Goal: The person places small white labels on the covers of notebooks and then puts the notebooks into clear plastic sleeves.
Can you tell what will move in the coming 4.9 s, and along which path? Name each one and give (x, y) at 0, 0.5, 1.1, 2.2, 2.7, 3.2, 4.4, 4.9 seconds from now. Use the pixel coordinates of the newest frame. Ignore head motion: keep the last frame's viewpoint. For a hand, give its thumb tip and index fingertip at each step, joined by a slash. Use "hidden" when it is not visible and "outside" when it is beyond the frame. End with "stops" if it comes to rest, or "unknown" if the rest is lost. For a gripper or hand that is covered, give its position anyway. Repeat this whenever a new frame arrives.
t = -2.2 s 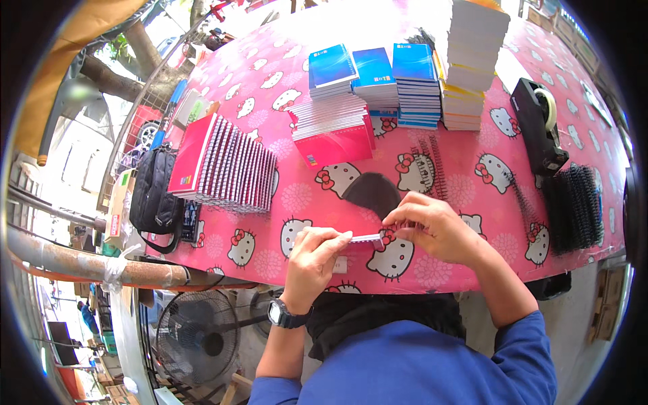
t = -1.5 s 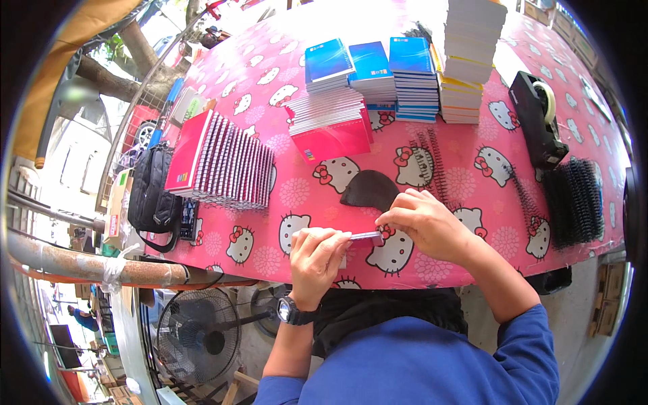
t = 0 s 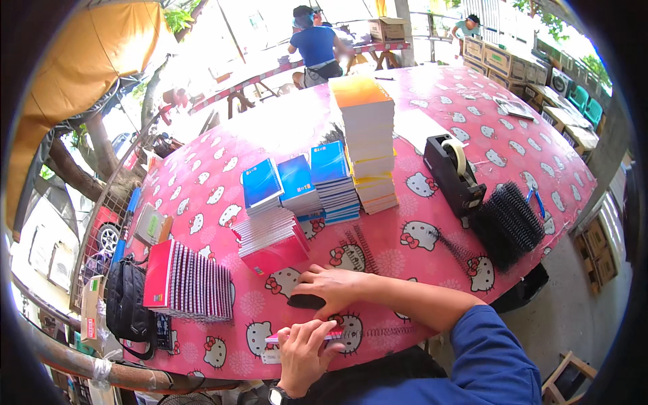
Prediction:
pink notebook: (302, 337) (303, 339) (305, 340) (293, 347) (289, 342) (292, 336) (230, 325) (238, 331)
black rounded pad tool: (307, 298) (312, 303) (305, 306) (322, 341) (316, 335) (313, 320) (308, 287) (308, 287)
black spiral coil: (380, 331) (369, 345) (372, 337) (371, 332) (332, 334) (297, 333) hidden hidden
left hand: (337, 340)/(330, 333) (341, 344)/(331, 333) (337, 343)/(330, 336) (306, 343)/(287, 319) (309, 340)/(268, 320) (278, 333)/(256, 319) (227, 329)/(220, 321) (219, 330)/(219, 325)
right hand: (321, 318)/(293, 293) (339, 324)/(296, 301) (317, 324)/(293, 302) (328, 344)/(315, 332) (324, 346)/(311, 333) (316, 335)/(306, 322) (242, 330)/(234, 316) (246, 333)/(235, 320)

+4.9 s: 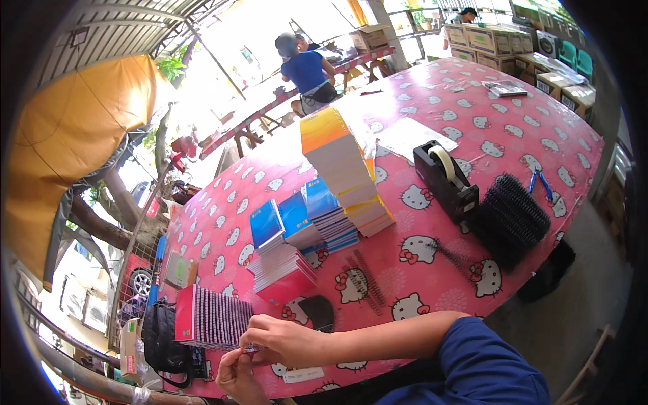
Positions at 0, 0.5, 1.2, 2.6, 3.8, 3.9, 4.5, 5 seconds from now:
pink notebook: (255, 353) (260, 356) (164, 354) (186, 305) stops
pink notebook: hidden hidden hidden (279, 279) (324, 341) (324, 341) (309, 351) (307, 353)
black spiral coil: hidden hidden (154, 339) (196, 305) stops
black spiral coil: hidden hidden hidden hidden (346, 329) (345, 330) (362, 329) (374, 341)
left hand: (238, 353)/(239, 349) (252, 355)/(248, 359) (122, 348)/(130, 342) (264, 289)/(261, 283) (317, 348)/(317, 338) (315, 348)/(317, 338) (339, 346)/(332, 340) (341, 351)/(334, 345)
right hand: (258, 354)/(247, 344) (253, 367)/(255, 348) (270, 299)/(259, 260) (330, 279)/(334, 267) (348, 332)/(338, 328) (349, 333)/(339, 329) (327, 314)/(313, 295) (333, 335)/(310, 315)

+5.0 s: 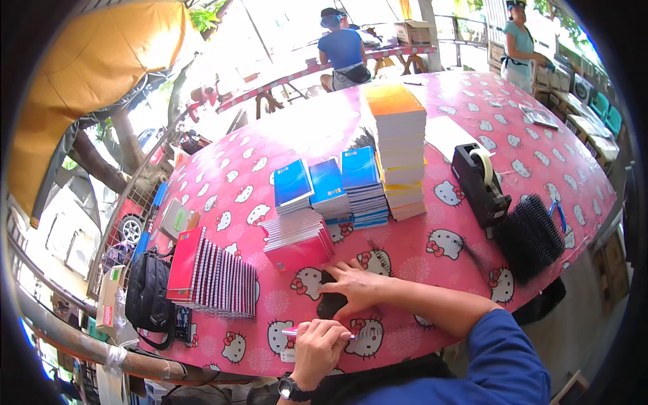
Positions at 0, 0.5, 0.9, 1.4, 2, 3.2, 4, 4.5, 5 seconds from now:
black rounded pad tool: (331, 297) (335, 299) (335, 323) (322, 325) (323, 311) hidden (334, 312) stops
black spiral coil: (390, 329) (386, 328) (376, 324) (340, 329) (308, 329) (304, 316) hidden hidden hidden
left hand: (353, 336)/(346, 329) (351, 340)/(340, 329) (326, 337)/(317, 334) (317, 337)/(301, 320) (310, 334)/(285, 324) (300, 320)/(292, 314) (299, 325)/(294, 321) (303, 326)/(299, 319) (303, 332)/(298, 327)
right hand: (340, 318)/(319, 292) (335, 304)/(325, 297) (336, 324)/(329, 322) (325, 324)/(321, 320) (320, 318)/(321, 306) (311, 329)/(303, 312) (308, 329)/(304, 317) (309, 330)/(304, 314) (309, 340)/(307, 321)

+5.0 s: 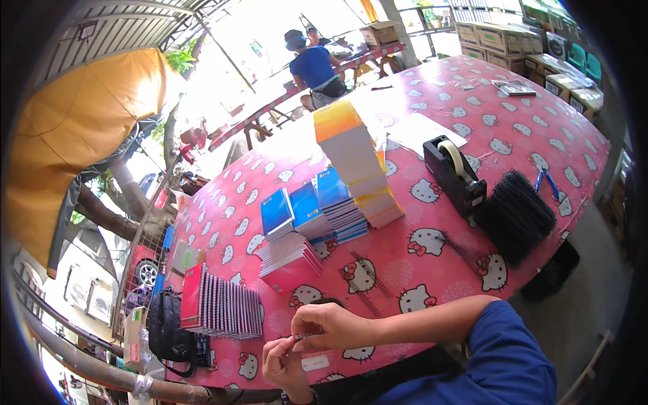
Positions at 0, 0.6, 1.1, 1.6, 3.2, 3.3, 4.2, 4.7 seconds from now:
pink notebook: (307, 346) (321, 342) (280, 302) (188, 293) stops
black rounded pad tool: (326, 303) (326, 303) (326, 303) (326, 303) (326, 303) (326, 303) (371, 258) (352, 237)
black spiral coil: hidden hidden (273, 283) (197, 295) stops
left hand: (296, 342)/(290, 337) (300, 333)/(292, 333) (240, 307)/(231, 296) (183, 312)/(184, 305) (218, 290)/(189, 271) (218, 289)/(188, 271) (369, 285)/(367, 251) (291, 271)/(284, 257)
right hand: (298, 347)/(295, 331) (299, 337)/(299, 326) (322, 277)/(315, 244) (213, 257)/(215, 253) (372, 284)/(361, 269) (377, 280)/(364, 267) (418, 249)/(411, 244) (409, 246)/(395, 234)

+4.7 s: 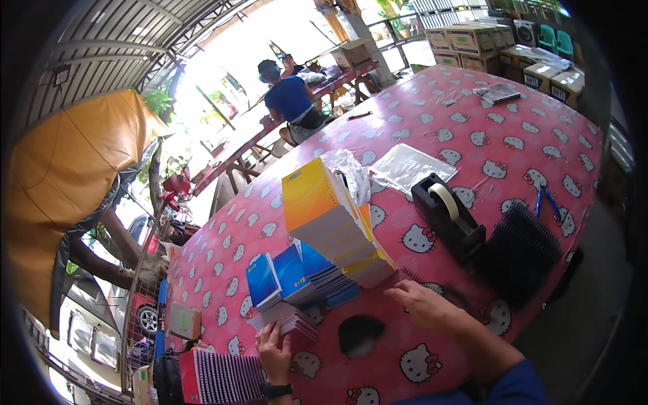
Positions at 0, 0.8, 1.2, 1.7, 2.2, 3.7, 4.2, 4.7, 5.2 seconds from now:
pink notebook: hidden (293, 333) (293, 333) (329, 368) (336, 366) (337, 353) (324, 361) (326, 368) (329, 369)
black rounded pad tool: (359, 333) (359, 333) (359, 333) (359, 333) (359, 333) (359, 333) (343, 318) (348, 333) (350, 343)
black spiral coil: hidden hidden hidden (353, 358) (354, 360) (361, 346) (373, 358) (372, 367) (371, 370)
left hand: (287, 336)/(277, 324) (298, 334)/(290, 326) (297, 332)/(290, 324) (332, 364)/(330, 360) (341, 363)/(339, 358) (347, 355)/(342, 349) (358, 358)/(351, 351) (357, 372)/(352, 364) (359, 370)/(353, 361)
right hand: (405, 305)/(388, 294) (343, 358)/(336, 340) (349, 339)/(349, 328) (352, 357)/(349, 350) (356, 363)/(353, 356) (364, 351)/(351, 343) (361, 325)/(342, 308) (362, 339)/(353, 316) (369, 352)/(348, 328)

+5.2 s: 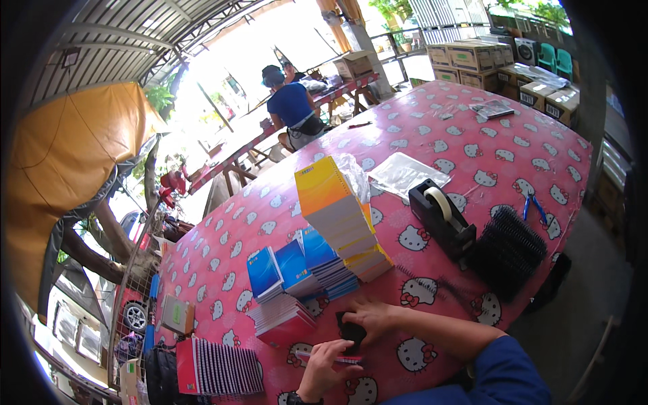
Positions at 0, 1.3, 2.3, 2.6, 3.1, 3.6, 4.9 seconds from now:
pink notebook: (329, 358) (320, 359) (343, 350) (341, 344) (310, 348) (311, 351) (237, 382)
black rounded pad tool: (350, 332) (343, 354) (340, 340) (367, 319) stops
black spiral coil: (370, 359) hidden (343, 348) (334, 339) hidden hidden (236, 375)
left hand: (358, 360)/(352, 351) (318, 358)/(292, 344) (338, 354)/(326, 346) (330, 341)/(328, 335) (291, 346)/(289, 340) (297, 345)/(293, 341) (197, 382)/(201, 379)
right hand: (365, 346)/(345, 322) (347, 351)/(338, 354) (348, 344)/(342, 336) (336, 350)/(329, 336) (300, 344)/(295, 334) (303, 343)/(300, 336) (340, 307)/(333, 285)

